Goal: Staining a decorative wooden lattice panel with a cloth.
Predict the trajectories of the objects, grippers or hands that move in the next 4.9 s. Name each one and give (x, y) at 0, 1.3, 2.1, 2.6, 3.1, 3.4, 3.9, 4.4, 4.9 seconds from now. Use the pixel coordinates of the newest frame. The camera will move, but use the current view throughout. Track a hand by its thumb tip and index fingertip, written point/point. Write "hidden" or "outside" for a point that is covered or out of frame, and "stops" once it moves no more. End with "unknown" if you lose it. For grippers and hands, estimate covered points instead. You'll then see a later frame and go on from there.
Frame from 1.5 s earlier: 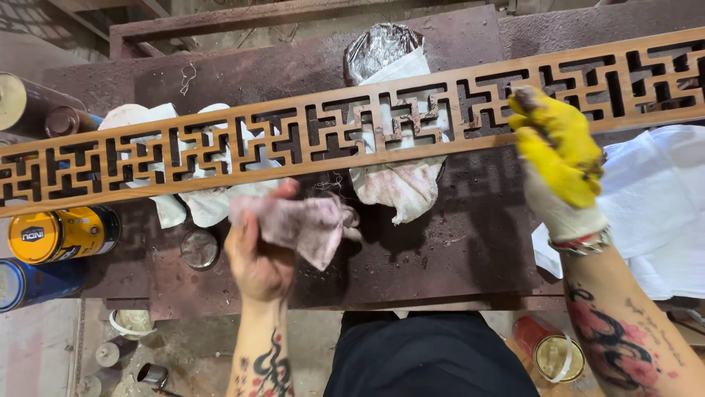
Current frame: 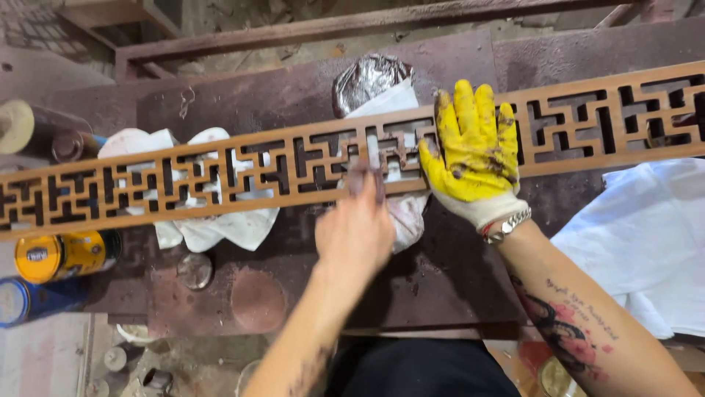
stained pinkish-brown rag: (366, 179) (361, 154) (356, 150) (362, 170) (363, 188) (358, 150) (362, 175) (363, 190) (354, 138)
left hand: (379, 203)/(375, 180) (368, 186)/(370, 172) (363, 177)/(365, 156) (364, 184)/(367, 171) (378, 211)/(370, 191) (361, 172)/(361, 165) (360, 200)/(365, 174) (368, 222)/(364, 184) (362, 167)/(358, 142)

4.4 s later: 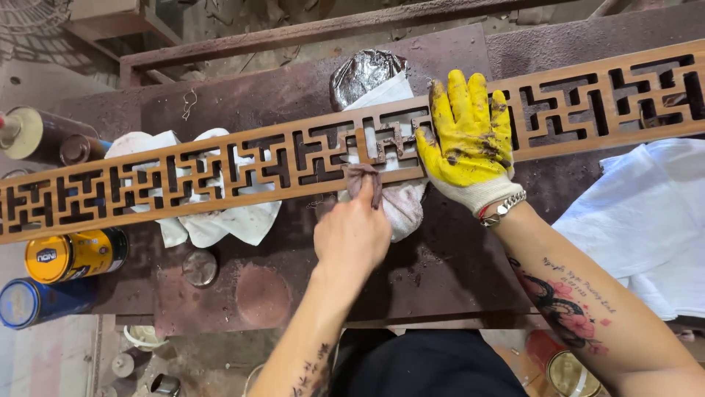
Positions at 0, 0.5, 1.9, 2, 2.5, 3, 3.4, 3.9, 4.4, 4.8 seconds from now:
stained pinkish-brown rag: (362, 182) (353, 131) (340, 166) (344, 173) (341, 173) (348, 191) (345, 170) (345, 188) (342, 170) (348, 194)
left hand: (369, 213)/(364, 177) (362, 159)/(356, 136) (357, 187)/(340, 161) (358, 194)/(339, 162) (360, 193)/(349, 165) (364, 218)/(348, 187) (356, 189)/(346, 158) (365, 214)/(350, 187) (353, 196)/(346, 165) (370, 219)/(356, 189)

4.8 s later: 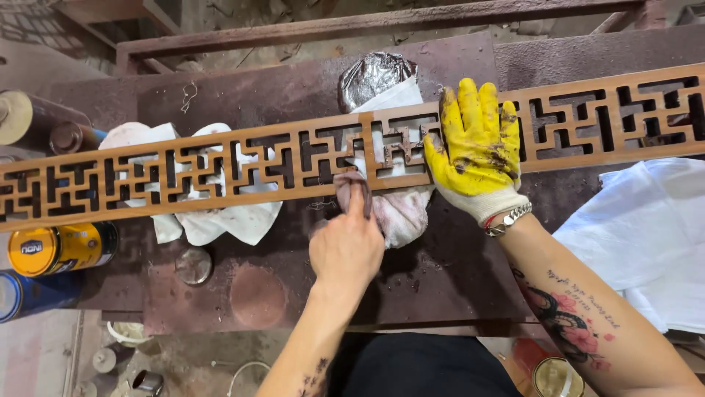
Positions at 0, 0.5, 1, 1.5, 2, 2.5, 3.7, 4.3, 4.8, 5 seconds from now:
stained pinkish-brown rag: (351, 190) (348, 167) (343, 182) (345, 167) (350, 182) (340, 169) (314, 215) (339, 128) (344, 132) (341, 117)
left hand: (373, 216)/(360, 186) (366, 192)/(358, 165) (358, 205)/(343, 173) (366, 190)/(348, 161) (367, 198)/(351, 175) (352, 180)/(338, 161) (295, 156)/(290, 142) (338, 148)/(327, 108) (350, 140)/(339, 141) (346, 124)/(335, 128)

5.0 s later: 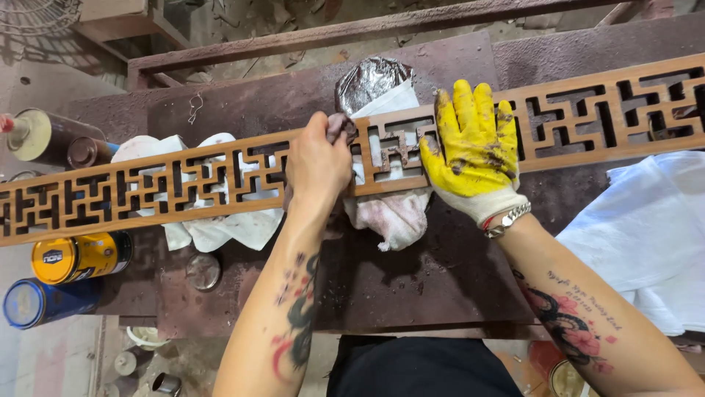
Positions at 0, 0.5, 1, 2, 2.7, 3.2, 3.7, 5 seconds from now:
stained pinkish-brown rag: (339, 129) (341, 138) (340, 152) (312, 192) (375, 175) (379, 148) (379, 170) (380, 174)
left hand: (345, 136)/(335, 140) (349, 142)/(342, 141) (348, 154)/(337, 159) (315, 170)/(316, 145) (384, 168)/(366, 171) (386, 141)/(375, 145) (379, 160)/(369, 167) (381, 167)/(362, 174)

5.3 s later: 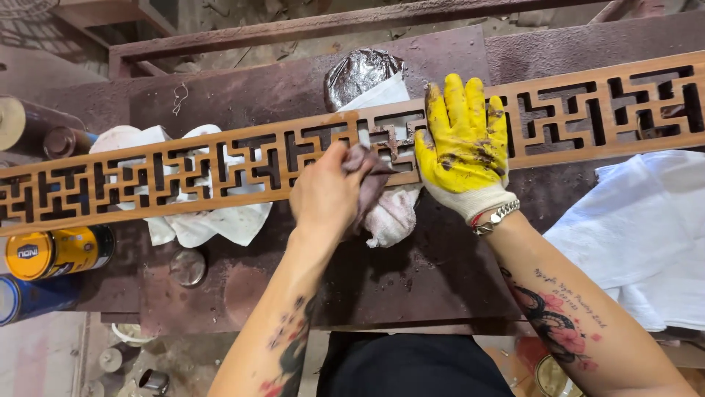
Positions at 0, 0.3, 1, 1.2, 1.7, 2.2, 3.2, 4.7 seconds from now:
stained pinkish-brown rag: (367, 173) (367, 168) (355, 179) (373, 168) (356, 180) (373, 164) (334, 163) (348, 149)
left hand: (372, 164)/(350, 169) (370, 155)/(353, 157) (354, 162)/(343, 156) (375, 155)/(362, 155) (358, 166)/(342, 161) (375, 153)/(358, 150) (332, 167)/(336, 150) (383, 139)/(361, 110)

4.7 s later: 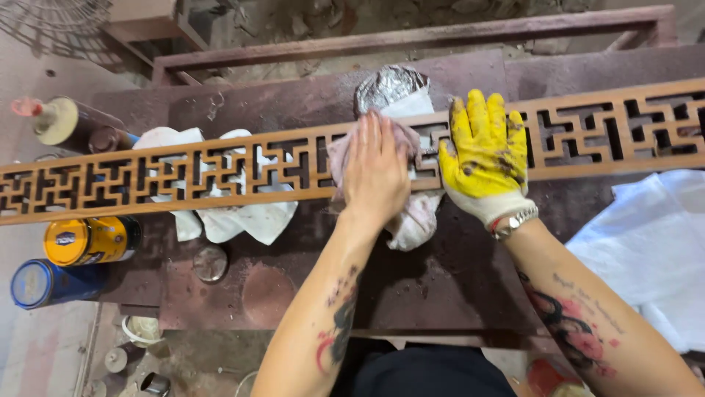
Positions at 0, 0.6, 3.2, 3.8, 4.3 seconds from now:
stained pinkish-brown rag: (372, 152) (366, 166) (345, 289) (427, 171) (392, 137)
left hand: (406, 145)/(387, 118) (403, 187)/(385, 155) (345, 281)/(361, 281) (436, 178)/(436, 170) (395, 98)/(401, 138)
right hand: (441, 146)/(458, 102) (443, 143)/(459, 101) (587, 179)/(623, 108) (550, 136)/(568, 78) (542, 129)/(554, 74)

